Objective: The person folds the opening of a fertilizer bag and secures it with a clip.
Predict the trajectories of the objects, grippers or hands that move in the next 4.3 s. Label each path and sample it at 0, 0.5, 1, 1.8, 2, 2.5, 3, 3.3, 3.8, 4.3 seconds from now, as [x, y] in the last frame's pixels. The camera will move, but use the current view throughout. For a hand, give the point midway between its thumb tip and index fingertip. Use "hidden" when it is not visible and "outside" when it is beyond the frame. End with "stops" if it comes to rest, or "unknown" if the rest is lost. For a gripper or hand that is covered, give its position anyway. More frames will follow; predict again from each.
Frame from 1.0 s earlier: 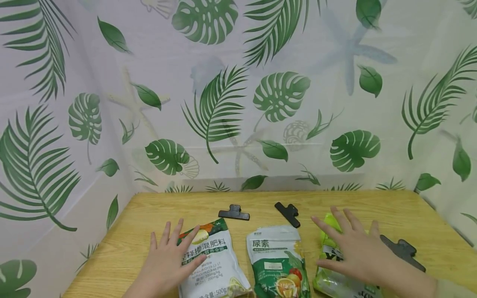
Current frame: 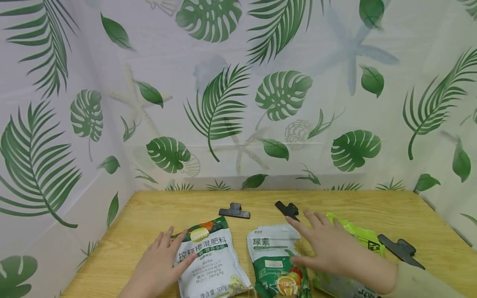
left hand: [204, 234] [199, 237] [194, 240] [191, 246] [192, 250] [192, 252] [192, 253] [194, 253] [194, 255] [190, 254]
right hand: [290, 229] [277, 228] [267, 229] [254, 231] [251, 235] [248, 240] [246, 245] [243, 248] [241, 254] [238, 248]

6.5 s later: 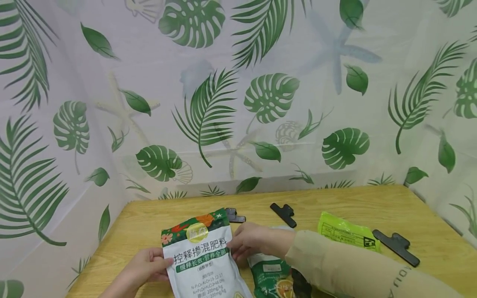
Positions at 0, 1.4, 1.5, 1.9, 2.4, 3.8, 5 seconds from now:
white fertilizer bag with green floral top: [203, 263] [204, 261] [205, 259] [203, 256] [203, 248] [203, 231] [202, 230]
left hand: [189, 250] [187, 247] [187, 246] [185, 240] [185, 233] [185, 218] [183, 219]
right hand: [236, 239] [239, 236] [239, 235] [238, 231] [239, 226] [240, 216] [239, 217]

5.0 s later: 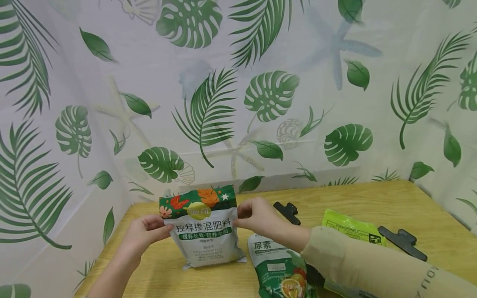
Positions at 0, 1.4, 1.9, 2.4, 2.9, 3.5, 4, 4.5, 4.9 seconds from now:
left hand: [186, 220] [180, 205] [179, 205] [180, 205] [179, 200] [180, 201] [181, 203] [186, 210] [185, 213]
right hand: [242, 217] [240, 200] [238, 198] [238, 196] [238, 196] [235, 187] [236, 193] [236, 195] [236, 197]

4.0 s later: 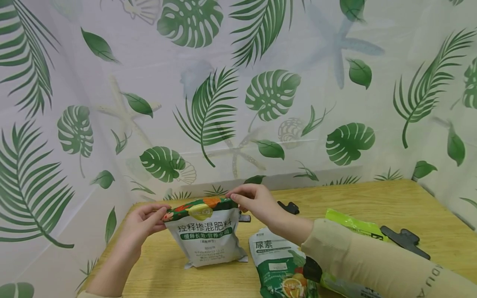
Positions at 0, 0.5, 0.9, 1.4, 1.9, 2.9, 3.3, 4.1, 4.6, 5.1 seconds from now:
left hand: [182, 203] [187, 209] [187, 212] [187, 211] [187, 212] stops
right hand: [237, 192] [237, 195] [237, 196] [238, 196] [239, 197] [238, 198] [240, 190] [244, 189] [245, 183] [245, 183]

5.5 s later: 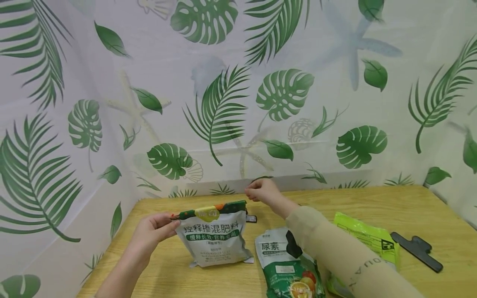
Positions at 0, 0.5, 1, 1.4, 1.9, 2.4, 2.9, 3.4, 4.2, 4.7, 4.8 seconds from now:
black bag clip: [250, 219] [250, 219] [250, 219] [250, 219] [250, 222] [249, 225] [248, 228] [247, 232] [247, 232] [250, 228] [251, 227]
right hand: [252, 187] [250, 193] [253, 198] [253, 202] [252, 207] [258, 206] [257, 211] [256, 213] [252, 216] stops

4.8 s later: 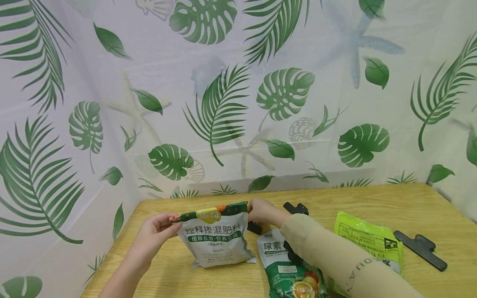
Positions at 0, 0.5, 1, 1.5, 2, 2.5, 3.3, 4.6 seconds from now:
black bag clip: [253, 228] [253, 224] [254, 216] [253, 209] [253, 206] [252, 203] [250, 197] [241, 201]
right hand: [252, 213] [254, 211] [255, 203] [254, 196] [255, 194] [254, 192] [252, 187] [245, 190]

